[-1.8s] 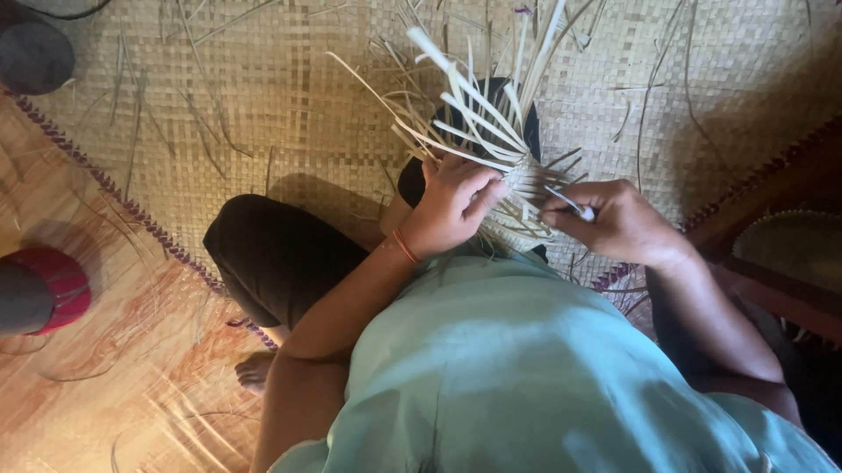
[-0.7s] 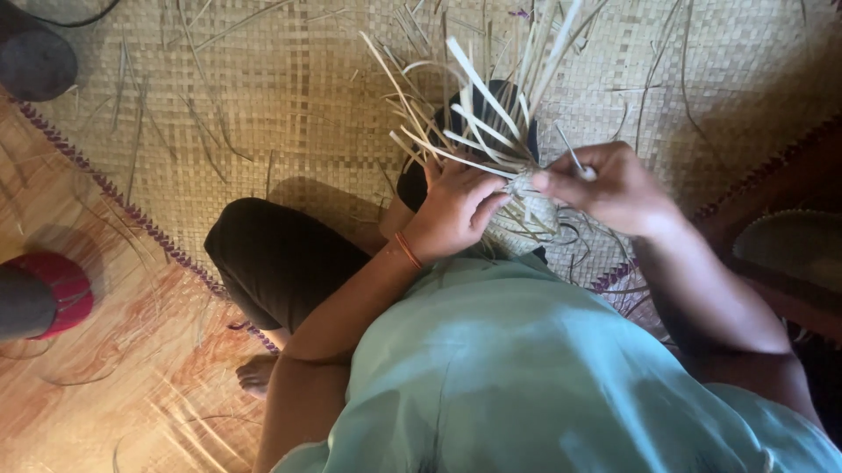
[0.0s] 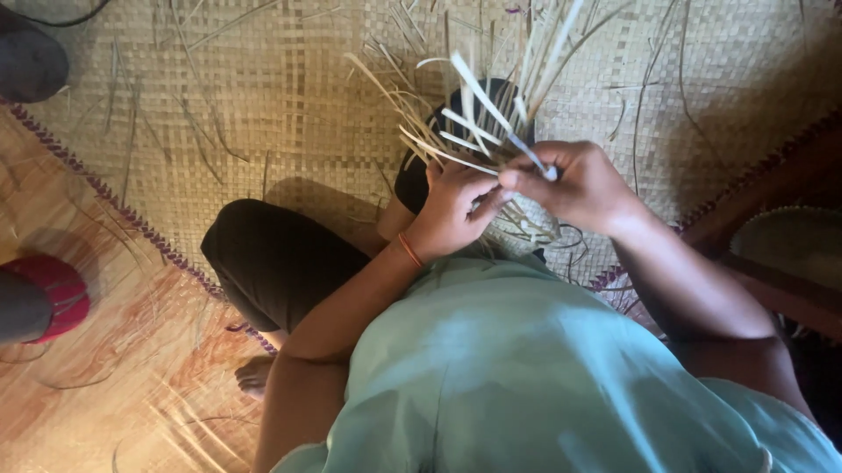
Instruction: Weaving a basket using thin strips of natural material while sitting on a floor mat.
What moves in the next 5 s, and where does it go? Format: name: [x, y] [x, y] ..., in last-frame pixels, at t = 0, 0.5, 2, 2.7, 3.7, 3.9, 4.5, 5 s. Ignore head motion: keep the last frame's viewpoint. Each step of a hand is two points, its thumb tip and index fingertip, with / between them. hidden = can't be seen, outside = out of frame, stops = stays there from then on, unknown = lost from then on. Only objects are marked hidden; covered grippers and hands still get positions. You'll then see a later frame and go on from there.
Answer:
partly woven straw basket: [521, 210] [517, 202] [513, 199] [510, 197] [503, 197] [500, 199] [492, 199] [492, 179]
small metal weaving tool: [533, 158] [543, 189] [542, 194] hidden hidden hidden hidden hidden
left hand: [512, 193]/[504, 193] [500, 186]/[493, 197] [495, 192]/[495, 205] [496, 201]/[498, 179] [491, 159]/[497, 157] [485, 165]/[493, 158] [406, 134]/[414, 130] [515, 204]/[530, 201]
right hand: [506, 187]/[507, 178] [566, 190]/[546, 190] [542, 196]/[527, 195] [526, 197]/[524, 190] [519, 190]/[521, 181] [519, 189]/[518, 173] [528, 201]/[520, 183] [513, 192]/[513, 183]

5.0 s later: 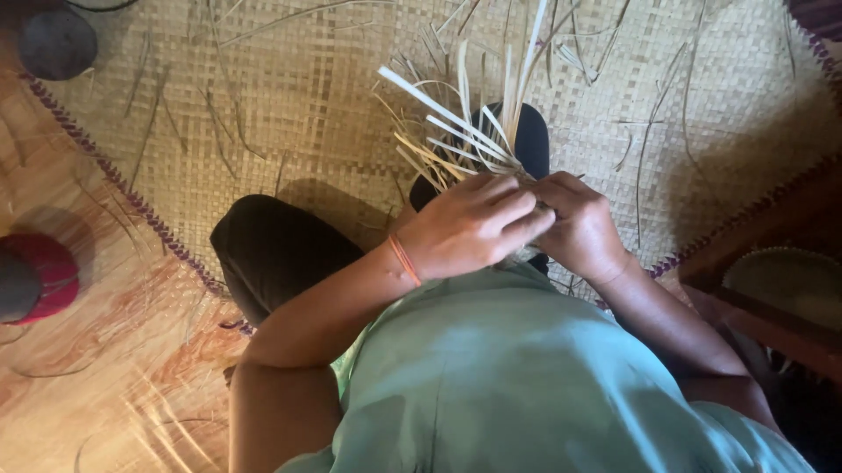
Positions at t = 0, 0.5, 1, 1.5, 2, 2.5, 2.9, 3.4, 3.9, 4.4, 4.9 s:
partly woven straw basket: [507, 191] [501, 211] [504, 214] [504, 216] [505, 216] [508, 216] [513, 217] [513, 218] [516, 218] [520, 220] [522, 224]
left hand: [529, 215]/[544, 213] [487, 172]/[492, 161] [493, 187]/[499, 173] [491, 185]/[493, 176] [494, 187]/[496, 176] [495, 196]/[501, 185] [494, 221]/[502, 187] [504, 203]/[505, 180] [499, 212]/[491, 219] [502, 214]/[500, 210] [507, 216]/[508, 215]
right hand: [523, 206]/[524, 198] [519, 205]/[526, 199] [529, 211]/[526, 203] [532, 212]/[528, 206] [533, 210]/[528, 205] [535, 211]/[530, 206] [538, 209]/[534, 202] [540, 208]/[531, 201] [542, 209]/[526, 203] [565, 208]/[537, 207] [577, 213]/[537, 209]

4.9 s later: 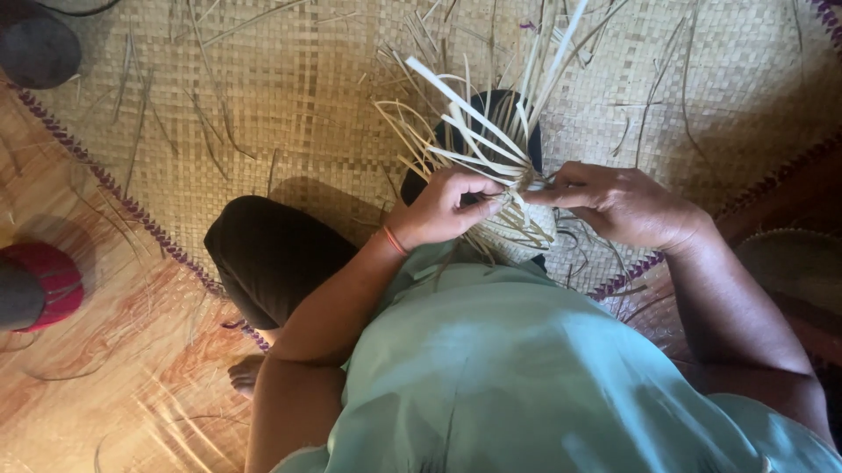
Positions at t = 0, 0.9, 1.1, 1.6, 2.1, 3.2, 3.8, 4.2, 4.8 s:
small metal weaving tool: [547, 188] [538, 195] [543, 197] [571, 197] [557, 178] [570, 183] [572, 181] stops
left hand: [500, 205]/[501, 205] [503, 200]/[493, 208] [497, 193]/[492, 205] [494, 183]/[490, 206] [496, 189]/[486, 206] [507, 186]/[483, 214] [517, 185]/[492, 204] [498, 188]/[480, 211] [490, 165]/[471, 207]
right hand: [572, 199]/[531, 197] [584, 214]/[542, 196] [593, 213]/[552, 197] [540, 215]/[538, 198] [536, 202]/[540, 201] [548, 202]/[550, 207] [549, 201]/[549, 207] [548, 196]/[549, 204] [558, 207]/[552, 200]

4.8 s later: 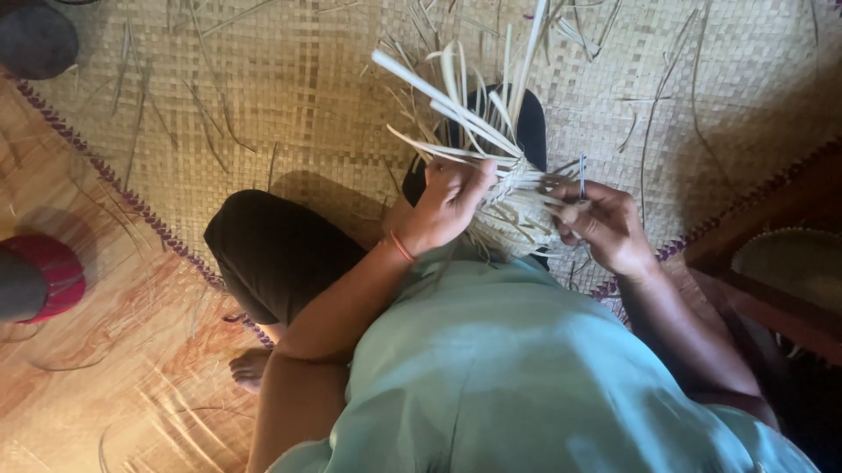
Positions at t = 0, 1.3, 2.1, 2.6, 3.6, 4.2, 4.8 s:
small metal weaving tool: [581, 183] [607, 183] [559, 139] [577, 208] [543, 151] [540, 167] [550, 196]
left hand: [495, 165]/[474, 207] [511, 182]/[509, 172] [513, 188]/[506, 179] [504, 178]/[489, 195] [515, 216]/[491, 214] [513, 211]/[492, 218] [511, 208]/[486, 215]
right hand: [562, 207]/[555, 199] [568, 185]/[570, 178] [538, 160]/[540, 153] [567, 214]/[550, 214] [526, 171]/[535, 163] [523, 191]/[519, 184] [572, 196]/[551, 188]

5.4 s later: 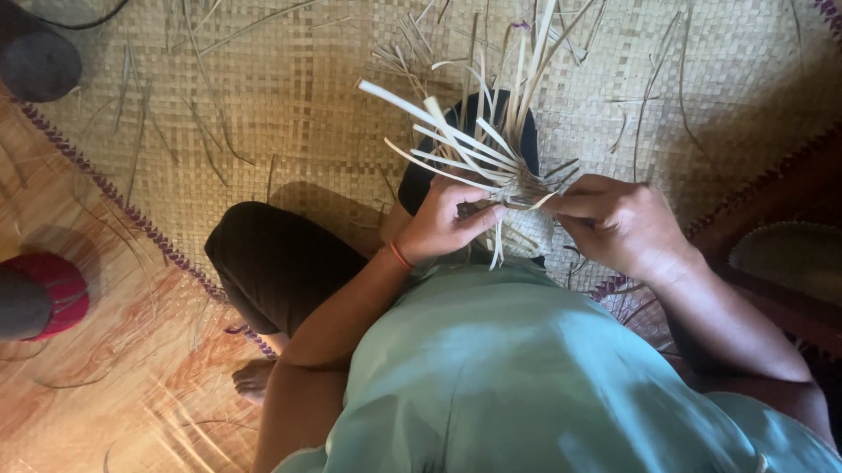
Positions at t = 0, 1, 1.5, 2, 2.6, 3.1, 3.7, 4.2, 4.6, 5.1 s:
partly woven straw basket: [518, 210] [510, 213] [510, 211] [506, 199] [504, 211] stops
left hand: [504, 213]/[491, 214] [502, 194]/[475, 227] [502, 205]/[511, 194] [532, 209]/[541, 218] [499, 195]/[508, 188] [484, 181]/[486, 171] [486, 189]/[488, 177] [492, 210]/[492, 188] [495, 196]/[494, 176] [494, 207]/[493, 168]
right hand: [565, 208]/[547, 213] [538, 214]/[522, 209] [526, 208]/[529, 202] [517, 197]/[521, 193] [520, 204]/[521, 195] stops

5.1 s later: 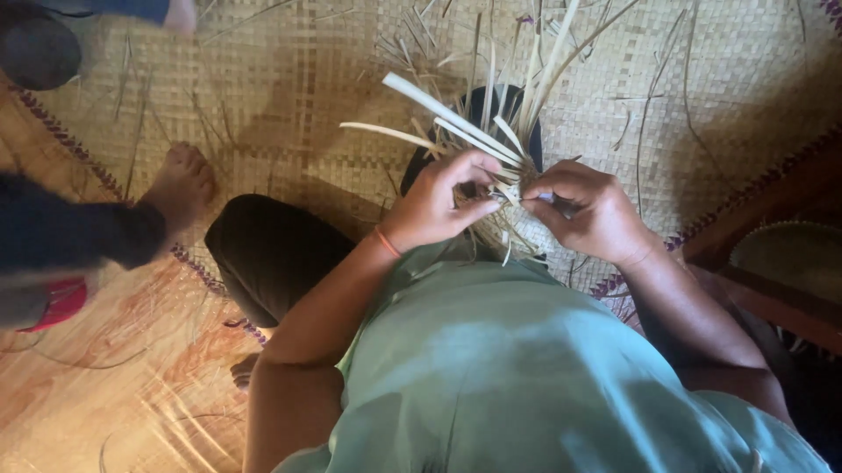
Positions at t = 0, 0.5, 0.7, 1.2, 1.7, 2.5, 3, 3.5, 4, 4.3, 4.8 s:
partly woven straw basket: [510, 210] [514, 211] [514, 212] [519, 210] [519, 207] [518, 207] [516, 207] [518, 208] [515, 195] [502, 188] [494, 188]
small metal weaving tool: hidden hidden hidden [531, 200] [544, 197] [546, 197] [545, 199] [551, 198] [565, 209] [613, 168] [533, 183]
left hand: [499, 205]/[499, 165] [501, 205]/[507, 166] [502, 207]/[509, 169] [495, 208]/[509, 172] [500, 197]/[510, 172] [500, 208]/[507, 165] [496, 192]/[497, 152] [502, 199]/[505, 147] [497, 188]/[497, 148] [479, 182]/[472, 144] [471, 172]/[485, 150]
right hand: [531, 201]/[527, 192] [562, 196]/[531, 196] [569, 199]/[532, 199] [589, 201]/[540, 203] [605, 212]/[559, 201] [609, 215]/[558, 199] [597, 219]/[555, 201] [600, 219]/[564, 201] [576, 221]/[568, 206] [576, 173]/[590, 171] [535, 189]/[525, 174]

